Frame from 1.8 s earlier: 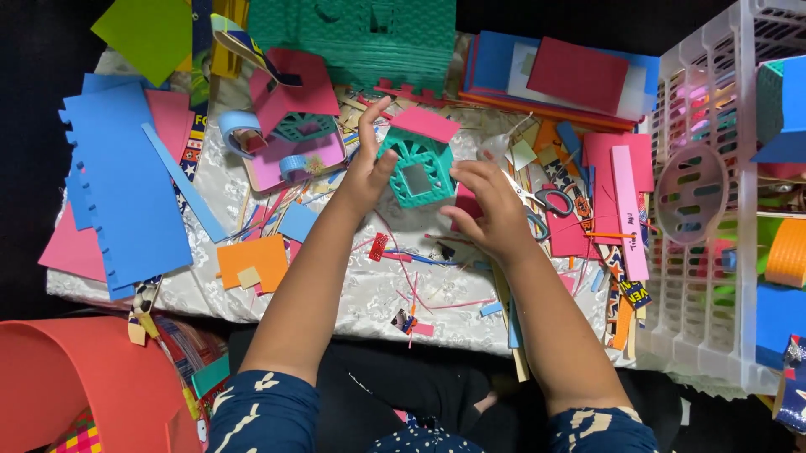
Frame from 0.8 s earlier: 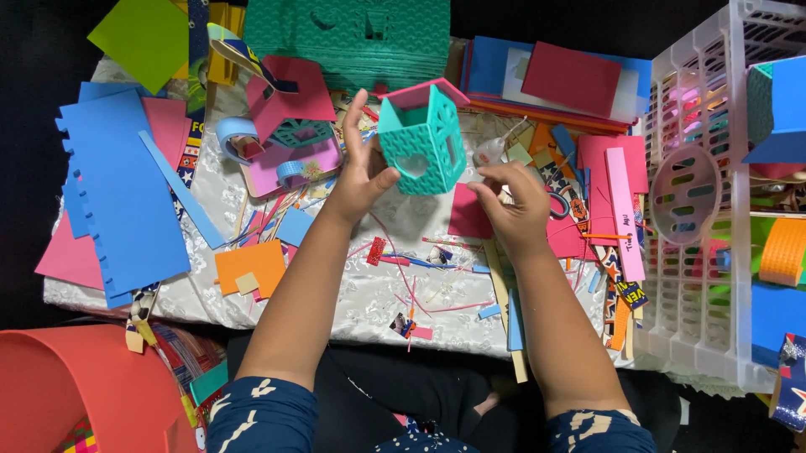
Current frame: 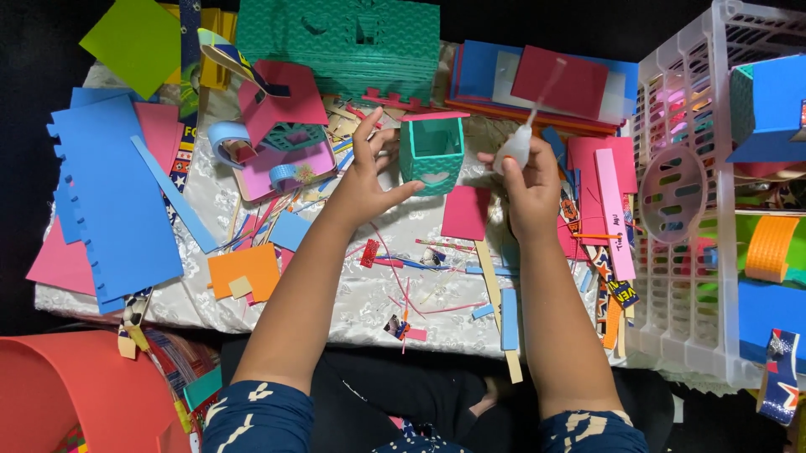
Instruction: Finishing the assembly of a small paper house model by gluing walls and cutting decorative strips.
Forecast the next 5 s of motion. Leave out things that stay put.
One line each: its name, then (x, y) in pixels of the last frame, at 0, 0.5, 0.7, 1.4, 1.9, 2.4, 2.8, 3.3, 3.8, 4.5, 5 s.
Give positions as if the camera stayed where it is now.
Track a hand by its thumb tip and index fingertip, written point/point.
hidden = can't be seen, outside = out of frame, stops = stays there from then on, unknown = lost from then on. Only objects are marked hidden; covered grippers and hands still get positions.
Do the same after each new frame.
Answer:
small teal model house with pink roof: (432, 152) (441, 166) (436, 175) (431, 178) (430, 177) (433, 177) (432, 177) (430, 173) (430, 173) (423, 156) (425, 156)
glue bottle with long nozzle: (514, 150) (572, 170) (570, 179) (559, 187) (560, 186) (568, 180) (570, 176) (563, 185) (562, 188) (582, 181) (583, 183)
left hand: (419, 187)/(375, 110) (426, 198)/(399, 135) (425, 201)/(409, 149) (423, 198)/(422, 156) (424, 197)/(423, 156) (425, 198)/(423, 156) (425, 198)/(423, 156) (422, 195)/(419, 154) (422, 196)/(418, 153) (412, 178)/(395, 133) (413, 180)/(396, 134)
right hand: (505, 157)/(510, 140) (554, 172)/(567, 143) (567, 181)/(557, 152) (565, 189)/(553, 171) (565, 186)/(553, 168) (569, 182)/(562, 164) (567, 179)/(564, 162) (558, 185)/(553, 170) (555, 188)/(548, 172) (577, 179)/(570, 166) (576, 180)/(568, 167)

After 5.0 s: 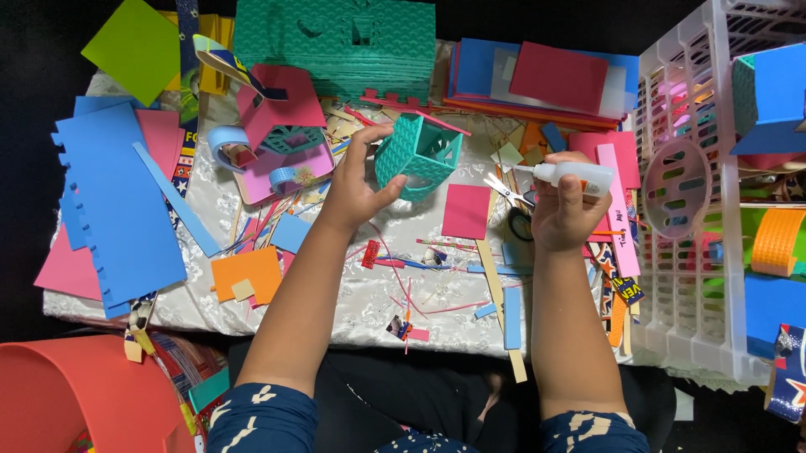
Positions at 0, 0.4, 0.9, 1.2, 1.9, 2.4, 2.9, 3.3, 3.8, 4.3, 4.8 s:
small teal model house with pink roof: (419, 154) (420, 154) (423, 157) (424, 158) (423, 156) (423, 156) (424, 156) (426, 163) stops
left hand: (408, 177)/(390, 132) (407, 178)/(391, 133) (410, 182)/(396, 138) (410, 183)/(397, 137) (409, 181)/(396, 135) (410, 180)/(396, 134) (410, 181)/(397, 135) (417, 186)/(403, 138) (419, 189)/(405, 141) (424, 193)/(412, 144) (423, 193)/(411, 144)

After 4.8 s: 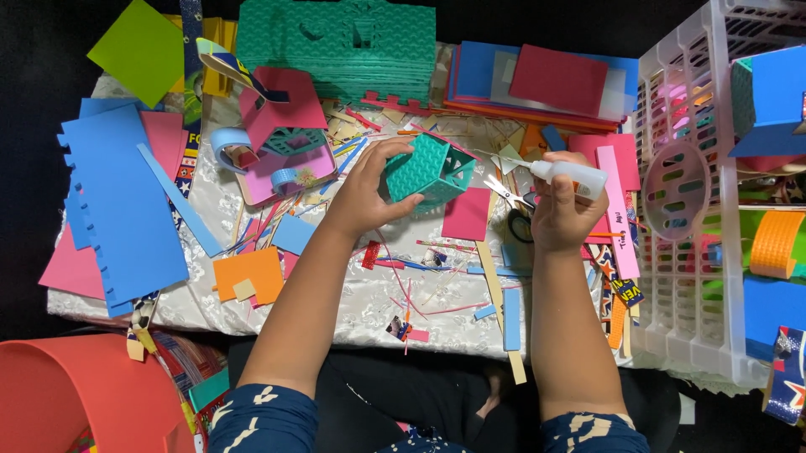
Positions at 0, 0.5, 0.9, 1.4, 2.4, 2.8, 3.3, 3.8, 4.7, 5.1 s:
small teal model house with pink roof: (429, 171) (430, 172) (430, 173) (428, 169) (422, 161) (421, 160) (420, 160) (420, 159) (423, 152) (424, 148)
glue bottle with long nozzle: (570, 175) (573, 178) (570, 177) (569, 175) (574, 171) (576, 170) (572, 170) (574, 174) (561, 185) (556, 184)
left hand: (423, 197)/(412, 148) (426, 201)/(416, 152) (428, 202)/(418, 152) (421, 195)/(408, 148) (416, 186)/(398, 140) (413, 184)/(395, 136) (413, 184)/(397, 137) (411, 183)/(394, 135) (412, 180)/(395, 131) (416, 184)/(402, 135)
right hand: (565, 175)/(561, 161) (567, 180)/(562, 164) (564, 179)/(560, 163) (562, 175)/(559, 161) (564, 168)/(561, 158) (567, 166)/(564, 156) (565, 166)/(560, 157) (569, 173)/(563, 162) (554, 182)/(545, 167) (547, 182)/(539, 165)

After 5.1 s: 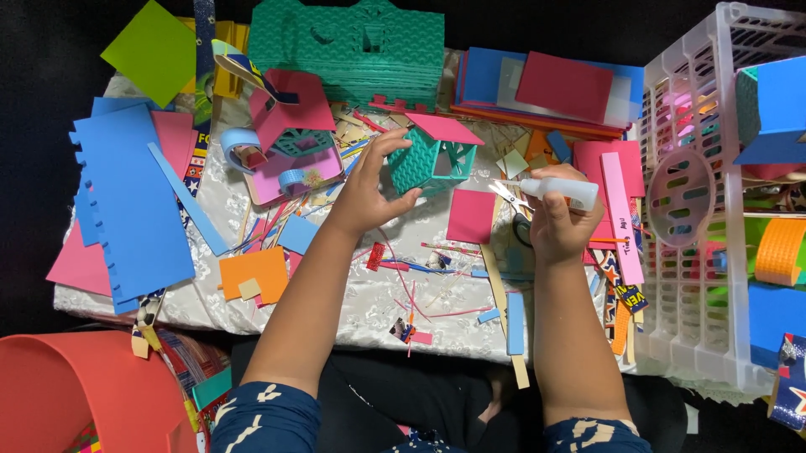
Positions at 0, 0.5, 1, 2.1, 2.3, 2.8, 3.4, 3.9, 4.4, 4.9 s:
small teal model house with pink roof: (432, 155) (432, 154) (427, 147) (390, 138) (401, 141) (402, 137) (423, 151) (431, 156) (434, 162) (434, 162)
glue bottle with long nozzle: (562, 191) (565, 192) (575, 186) (493, 164) (492, 157) stops
pink square roof panel: (470, 216) (470, 216) (470, 216) (470, 216) (470, 216) (472, 219) (490, 194) (475, 190) (469, 191) (465, 191)
left hand: (423, 190)/(410, 142) (423, 193)/(413, 146) (418, 182)/(401, 135) (358, 149)/(352, 110) (386, 159)/(355, 109) (369, 155)/(358, 112) (428, 192)/(362, 109) (444, 197)/(397, 153) (448, 194)/(417, 163) (448, 192)/(421, 165)
right hand: (552, 190)/(544, 174) (556, 191)/(548, 176) (564, 180)/(562, 168) (490, 179)/(513, 166) (477, 224)/(490, 207) (468, 249)/(474, 219) (466, 229)/(494, 182) (443, 219)/(484, 187) (439, 215)/(478, 186) (436, 214)/(475, 189)

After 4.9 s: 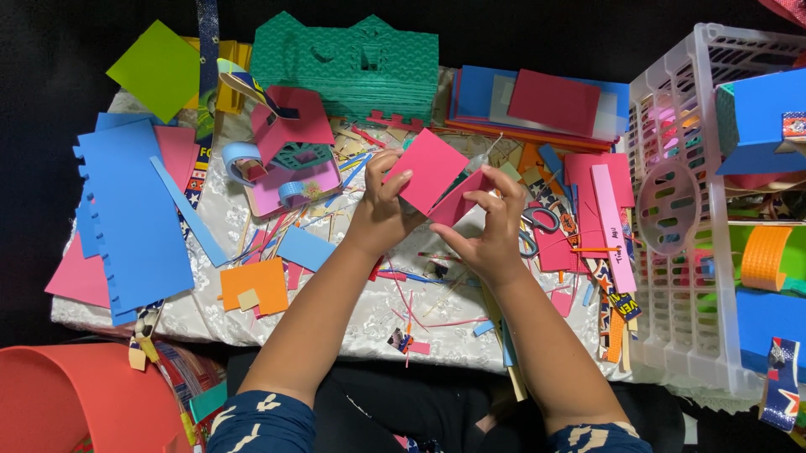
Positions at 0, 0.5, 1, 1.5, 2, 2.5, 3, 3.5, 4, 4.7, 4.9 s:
pink square roof panel: (456, 199) (455, 199) (455, 198) (455, 200) (457, 200) (454, 202) (457, 203) (460, 203) (456, 180) stops
left hand: (440, 201)/(413, 174) (440, 203)/(414, 177) (439, 204)/(416, 177) (442, 209)/(416, 179) (441, 209)/(422, 183) (439, 206)/(420, 183) (437, 202)/(424, 190) (446, 218)/(425, 185) (438, 206)/(403, 157) (440, 205)/(422, 159) (440, 203)/(421, 158)
right hand: (428, 221)/(465, 197) (428, 221)/(462, 194) (429, 222)/(462, 195) (428, 221)/(460, 195) (428, 223)/(461, 196) (445, 221)/(459, 195) (433, 221)/(464, 202) (436, 225)/(466, 198) (443, 215)/(458, 166) (456, 204)/(459, 168) (452, 203)/(456, 168)

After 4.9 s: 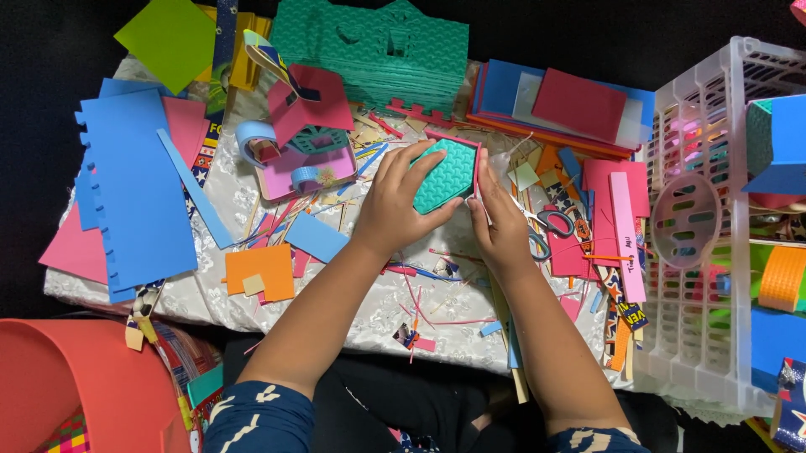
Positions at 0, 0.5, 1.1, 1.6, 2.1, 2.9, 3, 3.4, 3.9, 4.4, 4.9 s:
small teal model house with pink roof: (445, 172) (440, 171) (452, 187) (450, 180) (451, 180) (446, 173) (453, 176) (463, 177) (454, 179) stops
pink square roof panel: (477, 171) (472, 167) (484, 210) (486, 194) (487, 182) (436, 143) (439, 147) (432, 155) (421, 166) stops
left hand: (460, 199)/(446, 150) (457, 195)/(442, 148) (458, 220)/(456, 201) (462, 211)/(459, 186) (470, 205)/(458, 175) (399, 167)/(404, 134) (412, 167)/(418, 133) (402, 170)/(404, 117) (428, 202)/(430, 133) (435, 206)/(433, 135) (439, 205)/(434, 134)
right hand: (471, 199)/(480, 162) (453, 213)/(471, 160) (484, 242)/(492, 196) (476, 245)/(492, 173) (487, 240)/(495, 164) (473, 212)/(464, 189) (492, 203)/(481, 177) (484, 204)/(497, 168) (476, 203)/(475, 159) stops

